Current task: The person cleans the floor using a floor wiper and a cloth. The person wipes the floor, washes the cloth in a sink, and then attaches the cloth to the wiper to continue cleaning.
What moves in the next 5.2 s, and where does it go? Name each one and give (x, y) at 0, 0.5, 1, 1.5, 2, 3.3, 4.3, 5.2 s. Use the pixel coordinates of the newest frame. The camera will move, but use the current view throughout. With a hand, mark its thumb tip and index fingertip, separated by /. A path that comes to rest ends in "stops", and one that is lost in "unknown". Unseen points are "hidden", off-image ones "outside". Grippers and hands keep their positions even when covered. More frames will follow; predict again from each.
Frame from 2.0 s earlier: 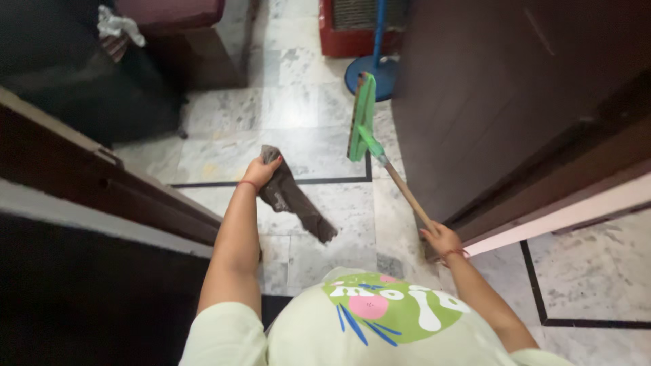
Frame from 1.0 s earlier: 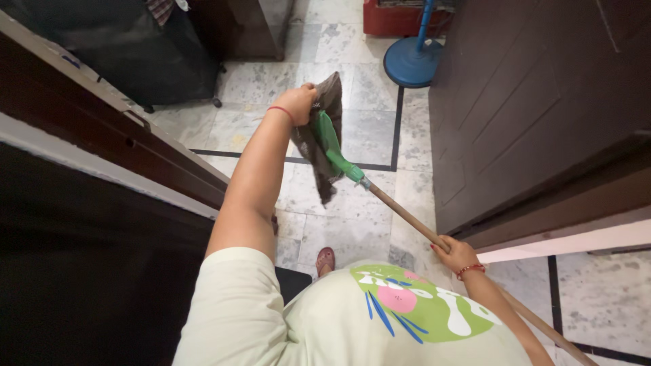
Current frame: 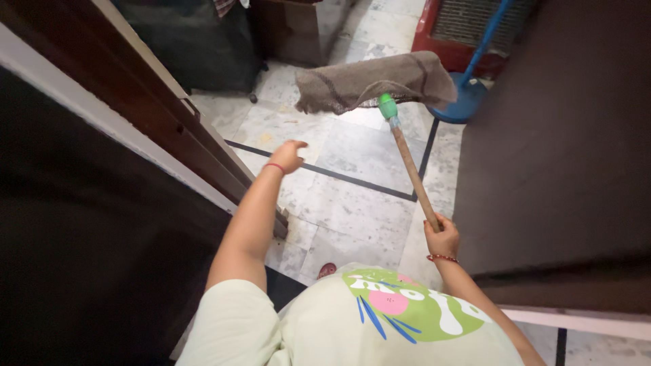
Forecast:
green floor wiper with wooden handle: (407, 159) (340, 113) (298, 85) (298, 92) (264, 83) (216, 99) (171, 89) (208, 88)
grey-brown floor cloth: (374, 81) (281, 42) (207, 71) (249, 102) (233, 93) (192, 100) (131, 91) (165, 83)
left hand: (302, 160)/(306, 146) (336, 97)/(331, 92) (263, 80)/(261, 79) (304, 81)/(311, 87) (263, 92)/(265, 96) (239, 92)/(241, 98) (202, 114)/(195, 117) (217, 117)/(216, 118)
right hand: (426, 222)/(434, 214) (366, 156)/(370, 145) (351, 90)/(359, 85) (316, 75)/(316, 74) (286, 48)/(278, 47) (250, 96)/(249, 98) (205, 84)/(204, 85) (239, 86)/(238, 87)

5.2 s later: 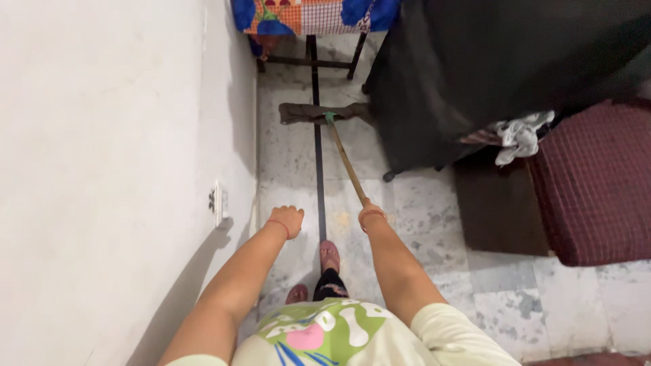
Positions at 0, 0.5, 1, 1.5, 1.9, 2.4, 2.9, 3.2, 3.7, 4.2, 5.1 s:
green floor wiper with wooden handle: (347, 165) (357, 238) (379, 348) (380, 324) (336, 210) (308, 137) (314, 202) (319, 282) outside outside outside
grey-brown floor cloth: (325, 112) (332, 173) (338, 277) (331, 269) (306, 171) (293, 101) (292, 146) (297, 229) (298, 359) (297, 365) outside
left hand: (296, 224)/(297, 217) (319, 259)/(324, 252) (334, 339)/(336, 325) (304, 325)/(305, 313) (293, 247)/(293, 242) (284, 213)/(286, 210) (303, 253)/(304, 247) (280, 326)/(274, 313) (250, 365)/(251, 357) outside (272, 359)/(277, 349)
right hand: (366, 209)/(367, 201) (379, 297)/(380, 281) outside outside (370, 258)/(366, 247) (322, 174)/(321, 170) (334, 251)/(333, 242) (348, 338)/(345, 325) outside outside outside

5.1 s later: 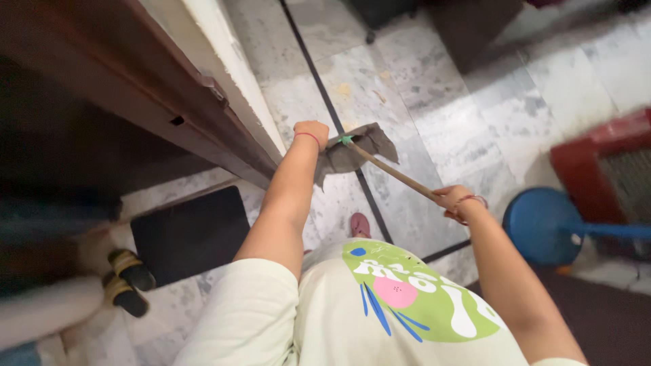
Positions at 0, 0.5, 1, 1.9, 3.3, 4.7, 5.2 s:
green floor wiper with wooden handle: (392, 172) (354, 105) (334, 97) (366, 73) outside (459, 61) (463, 58)
grey-brown floor cloth: (354, 150) (337, 130) (317, 128) (341, 101) outside (436, 28) (437, 12)
left hand: (318, 137)/(320, 135) (289, 164)/(289, 165) (286, 140)/(282, 137) (321, 117)/(313, 108) (288, 55)/(288, 58) (395, 58)/(392, 58) (412, 36)/(408, 38)
right hand: (434, 198)/(431, 193) (377, 100)/(377, 97) (350, 83)/(355, 83) (402, 58)/(405, 59) (354, 26)/(352, 25) (489, 100)/(484, 96) (493, 97)/(488, 102)

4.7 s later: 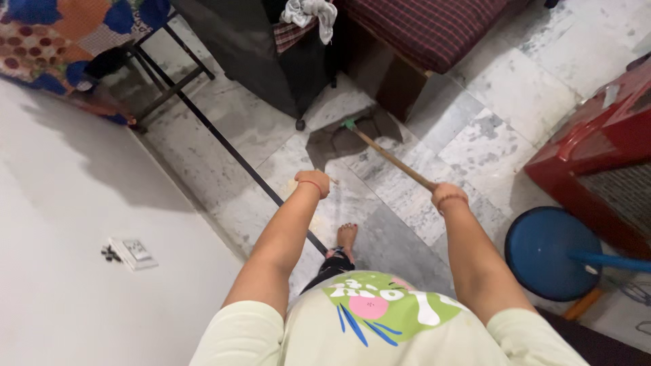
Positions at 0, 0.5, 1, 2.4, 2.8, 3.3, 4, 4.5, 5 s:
green floor wiper with wooden handle: (390, 158) (394, 149) (481, 226) hidden hidden hidden hidden hidden hidden
grey-brown floor cloth: (353, 134) (350, 113) (422, 183) hidden hidden hidden hidden hidden hidden
black wheeled fabric cabinet with red top: (259, 51) (259, 51) (259, 51) (259, 51) (259, 51) (259, 51) outside outside (190, 16)
left hand: (321, 190)/(319, 184) (330, 156)/(328, 154) (394, 177)/(391, 173) (484, 175)/(491, 159) (359, 74)/(363, 51) outside outside outside outside
right hand: (435, 193)/(430, 185) (438, 186)/(436, 188) (555, 269)/(554, 275) (529, 180)/(524, 160) (418, 80)/(410, 61) outside outside outside outside

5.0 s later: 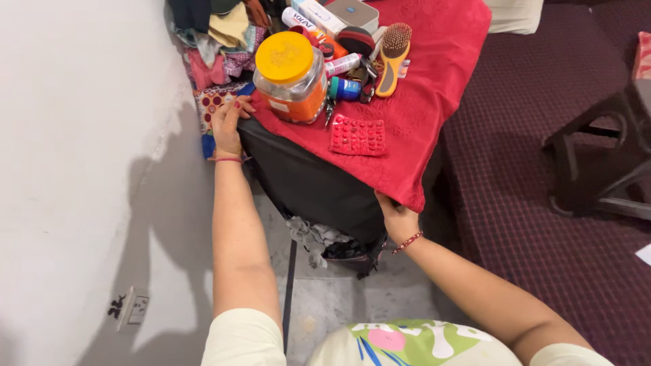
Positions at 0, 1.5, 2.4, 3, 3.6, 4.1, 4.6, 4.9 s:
black wheeled fabric cabinet with red top: (331, 168) (303, 142) (270, 168) (307, 188) (193, 216) (192, 218) (198, 210) (194, 213)
left hand: (236, 105)/(245, 116) (191, 71)/(206, 84) (175, 107)/(180, 118) (205, 148)/(182, 145) (49, 217)/(16, 232) (84, 216)/(54, 225) (99, 199)/(73, 212) (104, 211)/(68, 215)
right hand: (378, 192)/(385, 182) (356, 173)/(368, 169) (331, 193)/(339, 189) (343, 213)/(350, 206) (209, 233)/(214, 226) (204, 232)/(212, 222) stops

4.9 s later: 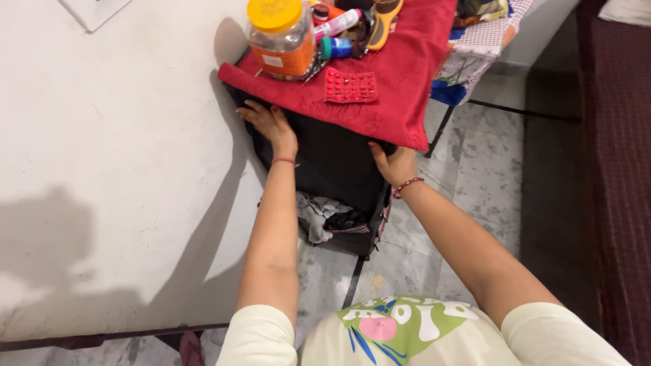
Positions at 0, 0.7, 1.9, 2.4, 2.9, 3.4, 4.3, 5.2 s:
green floor wiper with wooden handle: hidden hidden outside outside outside outside outside (522, 250)
grey-brown floor cloth: hidden hidden outside outside outside outside outside (468, 220)
black wheeled fabric cabinet with red top: (336, 132) (355, 158) stops
left hand: (273, 106)/(243, 102) (410, 214)/(384, 210) outside outside outside outside outside (461, 252)/(457, 239)
right hand: (371, 144)/(381, 132) (473, 256)/(489, 223) outside outside outside outside outside (526, 309)/(525, 311)

